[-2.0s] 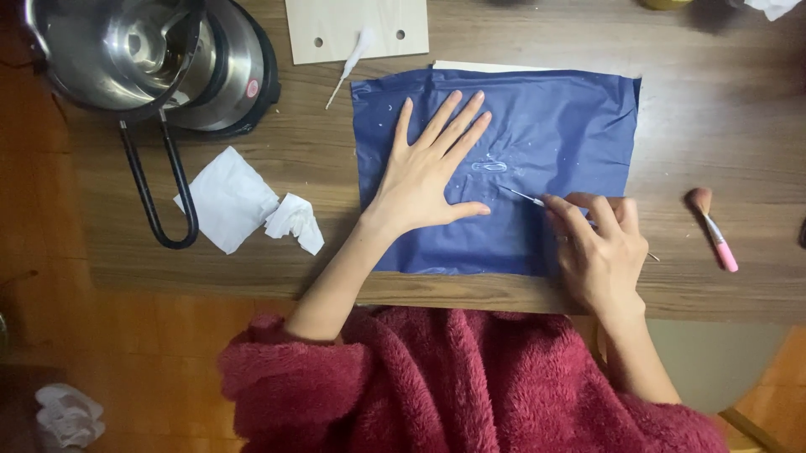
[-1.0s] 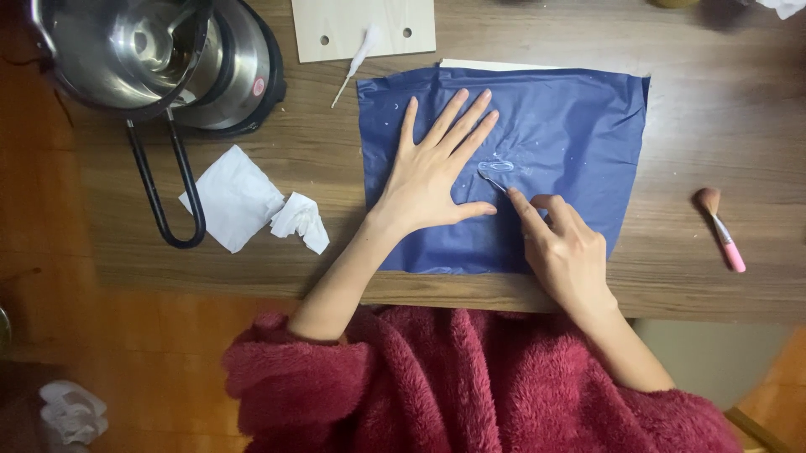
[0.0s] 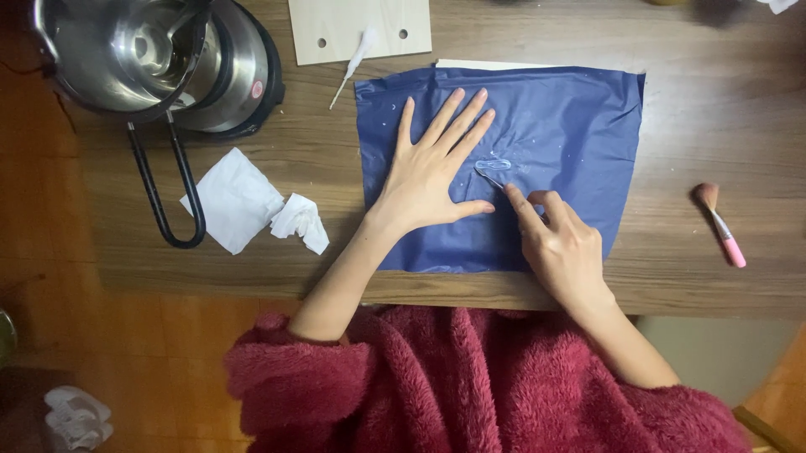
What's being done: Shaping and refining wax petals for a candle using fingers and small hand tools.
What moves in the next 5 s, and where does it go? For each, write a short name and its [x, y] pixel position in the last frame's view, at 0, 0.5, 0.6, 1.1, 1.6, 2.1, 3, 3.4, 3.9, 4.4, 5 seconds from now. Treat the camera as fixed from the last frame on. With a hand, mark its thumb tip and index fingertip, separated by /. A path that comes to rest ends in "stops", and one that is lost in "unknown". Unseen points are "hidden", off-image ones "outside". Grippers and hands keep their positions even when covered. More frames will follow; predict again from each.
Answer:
metal sculpting spatula: [535, 208] [533, 214] [534, 214] [538, 208] [547, 211] [547, 212] [534, 212] [524, 218] stops
right hand: [526, 213]/[513, 191] [527, 220]/[512, 194] [527, 220]/[512, 195] [535, 217]/[514, 188] [538, 217]/[518, 189] [538, 220]/[516, 191] [529, 218]/[509, 190] [522, 224]/[506, 193] [510, 229]/[500, 195] [514, 233]/[505, 196] [520, 236]/[508, 194]

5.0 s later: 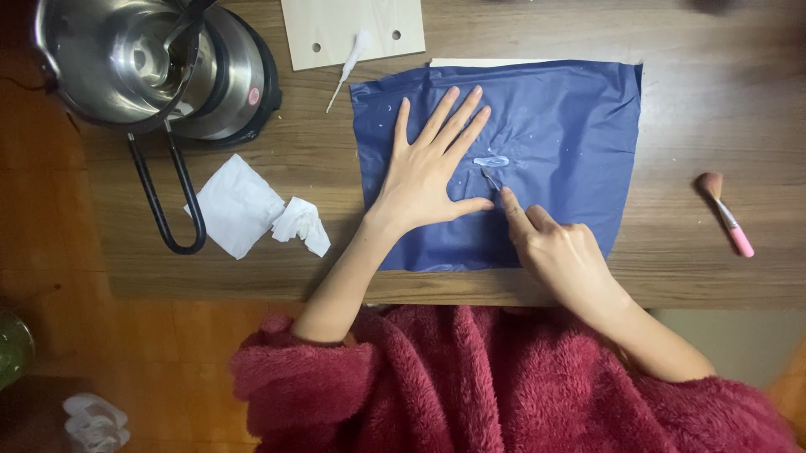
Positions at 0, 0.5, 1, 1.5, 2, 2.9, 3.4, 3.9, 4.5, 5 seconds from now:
metal sculpting spatula: [523, 218] [526, 218] [529, 219] [529, 219] [533, 219] [540, 218] [548, 216] [560, 213] [577, 200] [594, 182]
right hand: [521, 230]/[507, 188] [521, 232]/[510, 189] [522, 231]/[514, 191] [524, 229]/[513, 190] [529, 230]/[518, 190] [535, 234]/[522, 189] [543, 234]/[525, 185] [555, 229]/[534, 180] [577, 208]/[544, 177] [597, 186]/[551, 164]

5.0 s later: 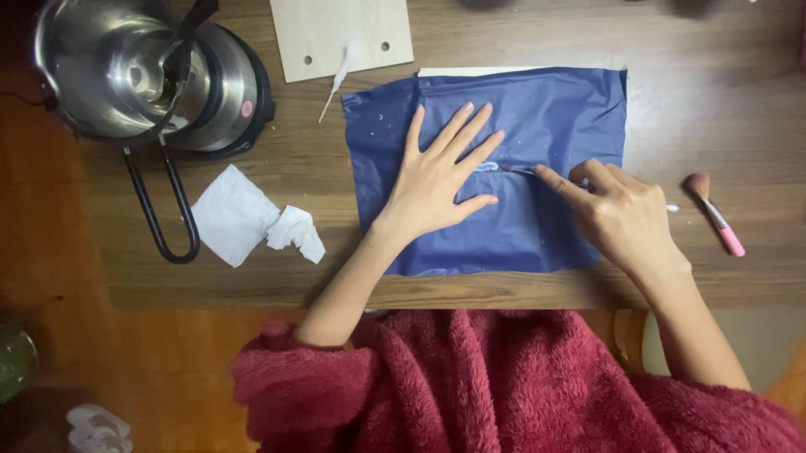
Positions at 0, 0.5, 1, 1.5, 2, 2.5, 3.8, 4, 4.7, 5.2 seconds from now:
metal sculpting spatula: [582, 185] [583, 179] [584, 179] [583, 178] [582, 176] [581, 177] [539, 204] [540, 204] [551, 208] [556, 207]
right hand: [585, 189]/[539, 168] [582, 184]/[537, 165] [578, 184]/[538, 164] [571, 180]/[541, 163] [566, 176]/[538, 161] [573, 180]/[542, 162] [533, 205]/[505, 184] [532, 203]/[504, 182] [540, 209]/[517, 189] [545, 210]/[522, 188]

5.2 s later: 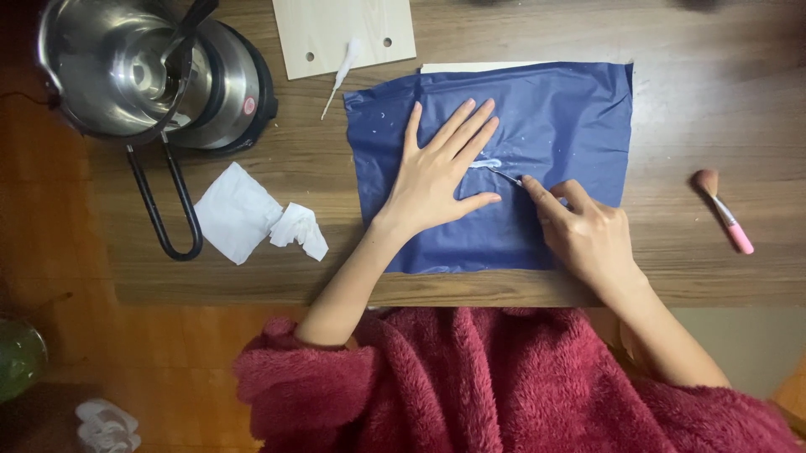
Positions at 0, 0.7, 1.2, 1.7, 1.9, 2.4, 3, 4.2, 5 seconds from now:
right hand: [551, 206]/[527, 184] [559, 201]/[534, 180] [561, 196]/[532, 179] stops

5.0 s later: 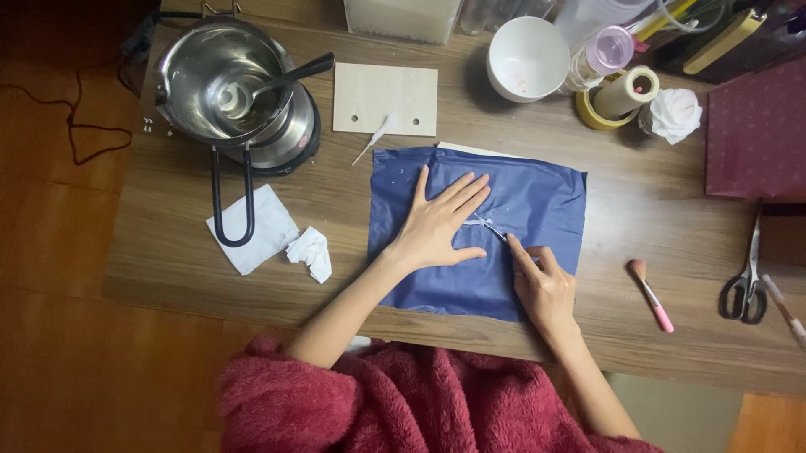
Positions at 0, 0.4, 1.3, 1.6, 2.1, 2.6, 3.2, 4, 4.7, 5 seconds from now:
metal sculpting spatula: [529, 257] [528, 257] [528, 257] [526, 257] [525, 258] [533, 255] [561, 248] [545, 220] [536, 222] [536, 222]
left hand: [483, 255]/[490, 188] [484, 255]/[490, 188] [484, 255]/[491, 189] [484, 255]/[491, 188] [484, 255]/[491, 188] [486, 229]/[488, 204] [482, 218]/[480, 214] stops
right hand: [525, 261]/[510, 240] [526, 261]/[510, 239] [523, 262]/[508, 241] [523, 263]/[508, 239] [523, 264]/[508, 239] [526, 262]/[514, 238] [552, 251]/[544, 231] [540, 226]/[531, 212] [492, 222]/[490, 217] [496, 223]/[493, 222]

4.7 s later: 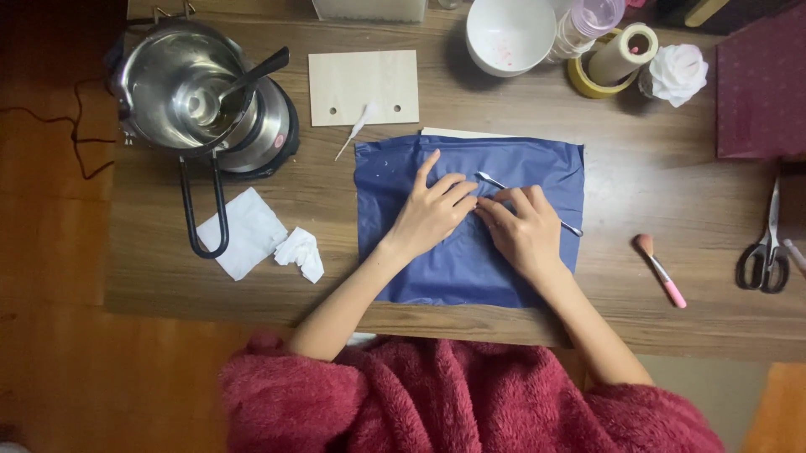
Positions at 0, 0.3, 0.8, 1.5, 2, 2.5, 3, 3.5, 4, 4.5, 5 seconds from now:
small white wax petal: [479, 204] [479, 204] [479, 205] [479, 202] [481, 198] [475, 199] [465, 199] [470, 204] [468, 205] [441, 201] [428, 191]
left hand: [475, 202]/[470, 201] [474, 200]/[472, 201] [471, 200]/[471, 202] [474, 201]/[473, 201] [473, 199]/[478, 198] [469, 198]/[479, 192] [470, 206]/[480, 172] [470, 213]/[484, 176] [464, 208]/[479, 176] [452, 206]/[462, 177] [445, 182]/[432, 195]
right hand: [485, 207]/[482, 203] [489, 208]/[485, 207] [488, 212]/[483, 206] [493, 214]/[491, 205] [483, 202]/[482, 193] [478, 200]/[478, 190] [472, 210]/[470, 200] [478, 204]/[481, 200] [483, 203]/[472, 200] [475, 195]/[452, 199] [175, 88]/[183, 92]

